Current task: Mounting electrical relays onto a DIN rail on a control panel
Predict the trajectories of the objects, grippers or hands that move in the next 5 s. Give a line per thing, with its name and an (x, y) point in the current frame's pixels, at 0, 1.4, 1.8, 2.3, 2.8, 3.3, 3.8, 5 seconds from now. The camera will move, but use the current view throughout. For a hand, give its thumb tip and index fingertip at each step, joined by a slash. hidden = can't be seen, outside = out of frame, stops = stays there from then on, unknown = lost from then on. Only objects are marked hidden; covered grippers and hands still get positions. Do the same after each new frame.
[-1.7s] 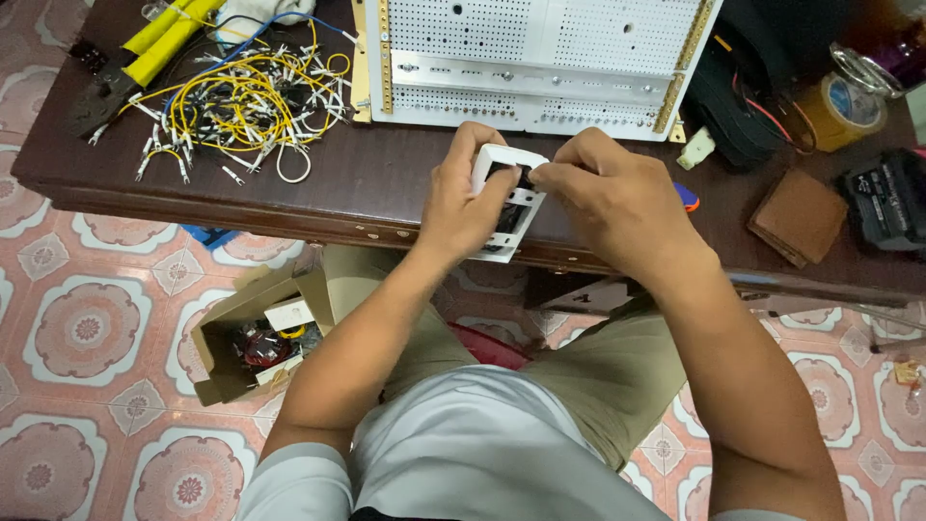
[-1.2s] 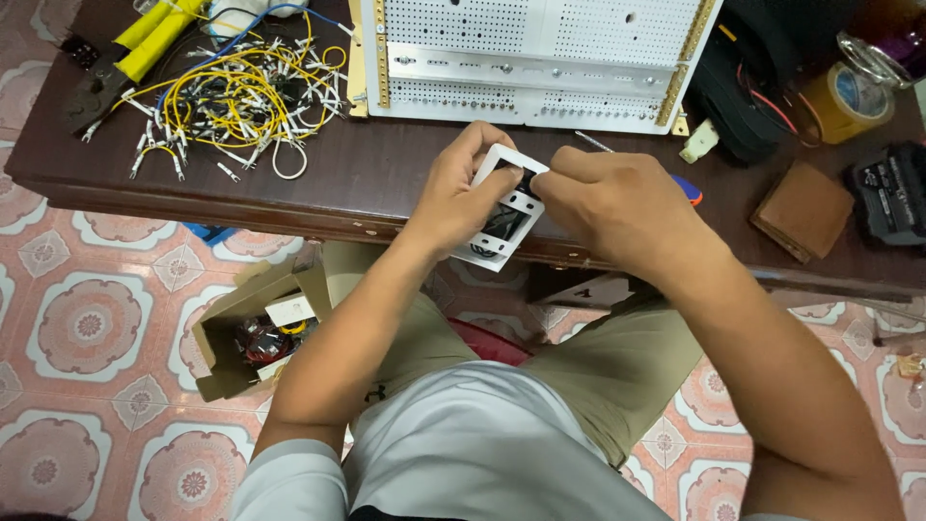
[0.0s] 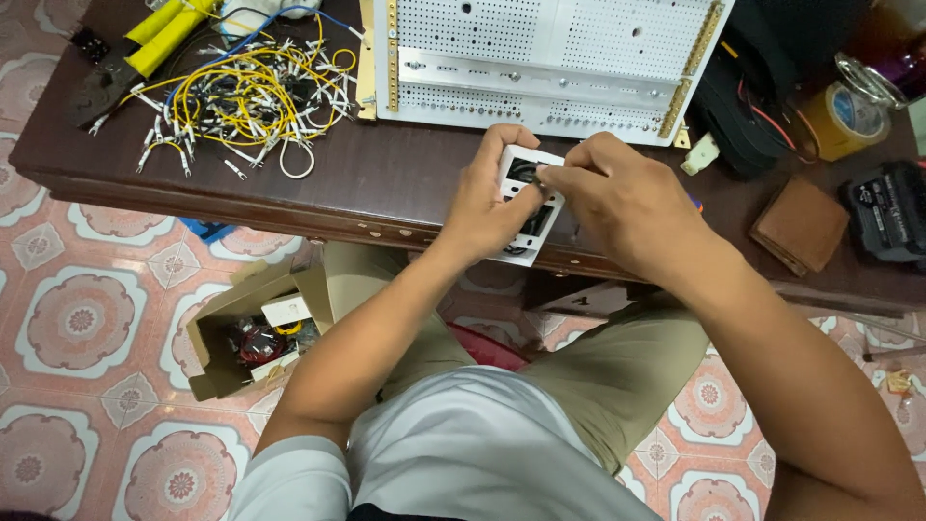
white socket box with black wires: (524, 204) (518, 216) (517, 219) (497, 201) (499, 199) (495, 194) (485, 198) (498, 212)
left hand: (543, 173)/(533, 141) (506, 154)/(529, 135) (498, 162)/(528, 138) (484, 164)/(505, 138) (474, 171)/(504, 145) (501, 173)/(498, 152) (485, 176)/(486, 153) (500, 185)/(506, 161)
right hand: (567, 187)/(552, 184) (534, 157)/(516, 165) (540, 151)/(536, 170) (539, 163)/(537, 159) (535, 159)/(530, 160) (517, 157)/(537, 136) (527, 171)/(538, 127) (534, 174)/(538, 172)

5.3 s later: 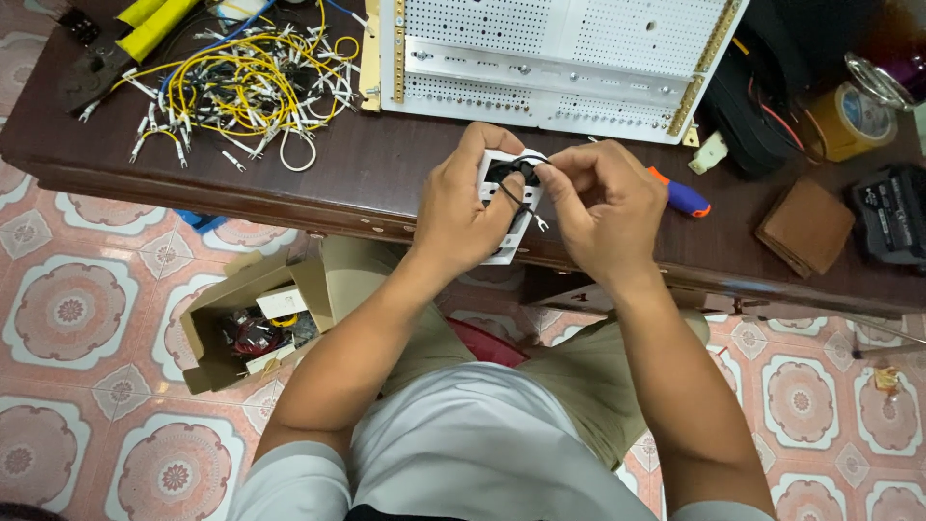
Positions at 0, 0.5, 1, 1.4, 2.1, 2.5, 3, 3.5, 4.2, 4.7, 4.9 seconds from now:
white socket box with black wires: (506, 207) (514, 205) (519, 195) (523, 202) (521, 202) (519, 206) (518, 207) (519, 203) (531, 192) (521, 207) (521, 212)
left hand: (512, 179)/(515, 152) (519, 175)/(522, 149) (519, 170)/(521, 144) (533, 171)/(536, 145) (525, 152)/(529, 145) (505, 164)/(525, 154) (511, 181)/(523, 156) (516, 160)/(526, 148) (522, 163)/(533, 141) (519, 171)/(529, 153) (521, 172)/(533, 156)
right hand: (542, 163)/(552, 163) (555, 151)/(559, 158) (560, 170)/(566, 171) (562, 169)/(565, 171) (554, 169)/(577, 149) (547, 173)/(540, 137) (558, 175)/(554, 168) (559, 168)/(557, 163) (575, 153)/(571, 146) (565, 164)/(564, 158) (566, 175)/(573, 176)

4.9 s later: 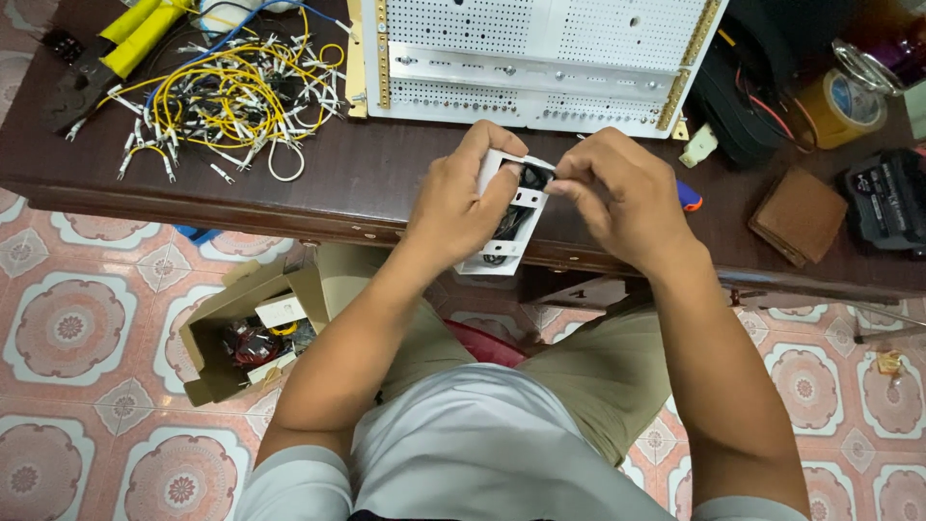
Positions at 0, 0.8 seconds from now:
right hand: (553, 173)/(560, 173) (551, 168)/(554, 151)

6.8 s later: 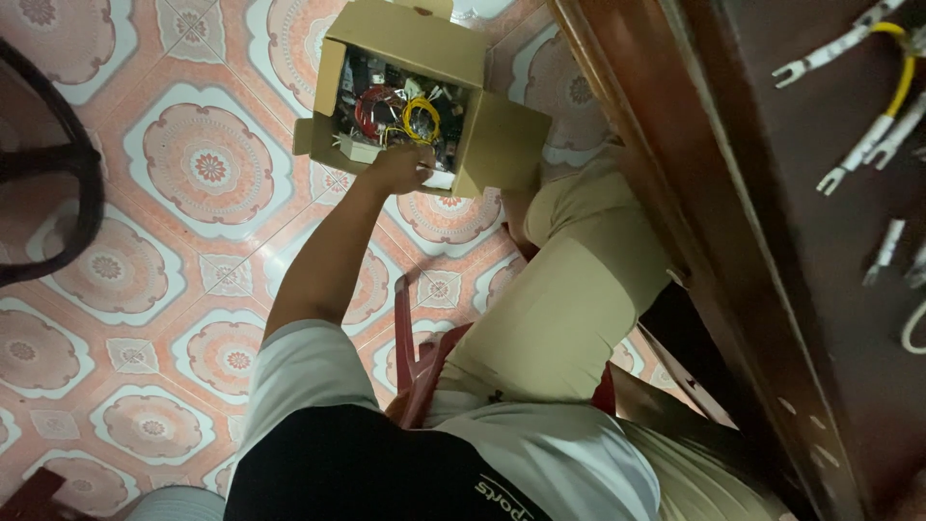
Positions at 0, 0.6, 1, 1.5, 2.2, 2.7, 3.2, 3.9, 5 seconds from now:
white socket box with black wires: (431, 178) (418, 197) stops
left hand: (430, 171)/(434, 162) (425, 168)/(408, 141) (423, 208)/(429, 187) (696, 382)/(758, 421) outside outside outside outside outside

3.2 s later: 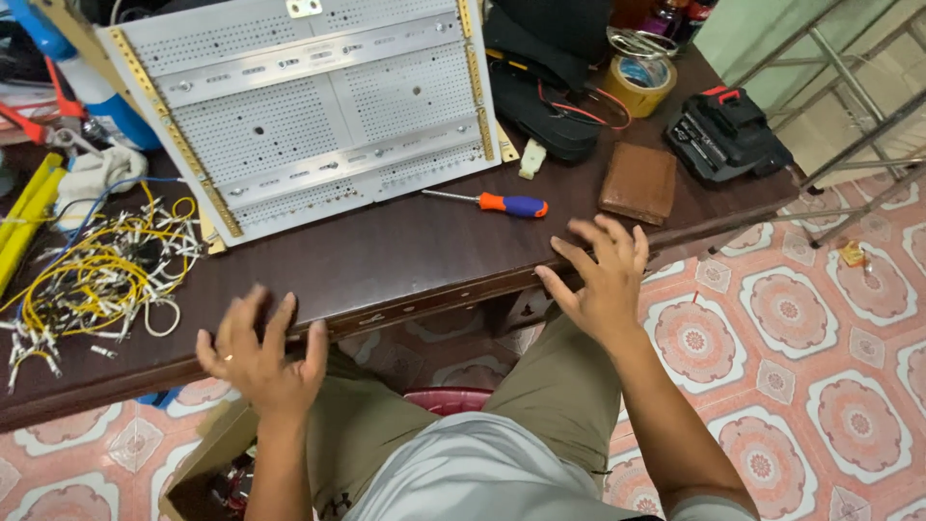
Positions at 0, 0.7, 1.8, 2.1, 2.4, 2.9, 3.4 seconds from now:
orange and blue screwdriver: (488, 201) (488, 201) (591, 179) (567, 193) (535, 203) (535, 205) (525, 210)
left hand: (321, 320)/(281, 303) (321, 321)/(250, 310) (318, 330)/(266, 307) (309, 332)/(275, 316) (288, 339)/(261, 315) (40, 311)/(10, 303) outside
right hand: (540, 268)/(558, 237) (526, 237)/(545, 205) (549, 180)/(572, 174) (529, 183)/(524, 165) (505, 202)/(502, 178) (503, 202)/(500, 181) (491, 210)/(491, 186)

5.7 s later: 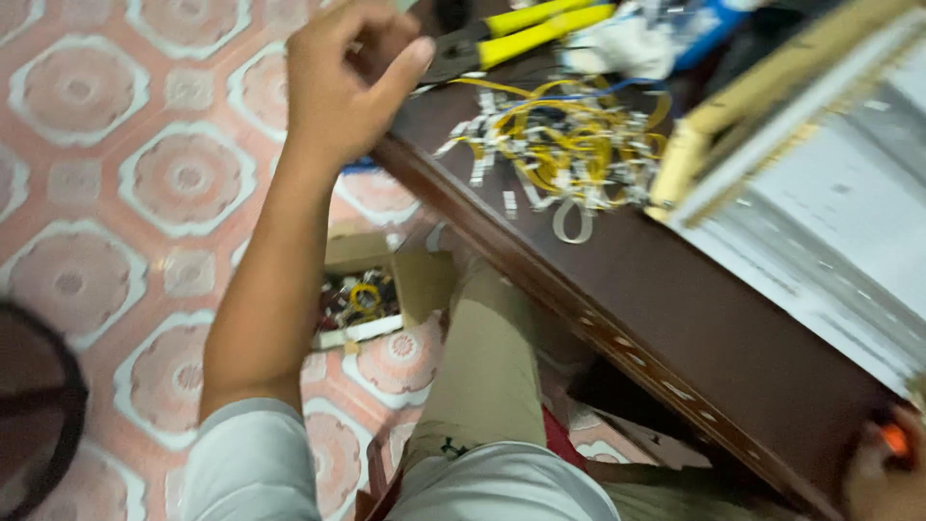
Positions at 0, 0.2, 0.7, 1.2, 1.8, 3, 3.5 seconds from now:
orange and blue screwdriver: (893, 439) (877, 436) (875, 441) (878, 444) (883, 448) (871, 437) (885, 446)
small black terminal block: hidden (446, 0) (847, 207) (859, 278) (866, 295) (828, 277) (828, 277)
left hand: (425, 45)/(414, 46) (471, 15)/outside (823, 218)/(879, 159) (849, 294)/(885, 263) (860, 322)/(907, 255) (729, 341)/(741, 314) (675, 315)/(676, 303)
right hand: (876, 427)/(889, 412) (874, 440)/(886, 408) (878, 447)/(884, 416) (879, 454)/(894, 427) (880, 458)/(896, 433) (881, 459)/(893, 432) (895, 467)/(915, 437)

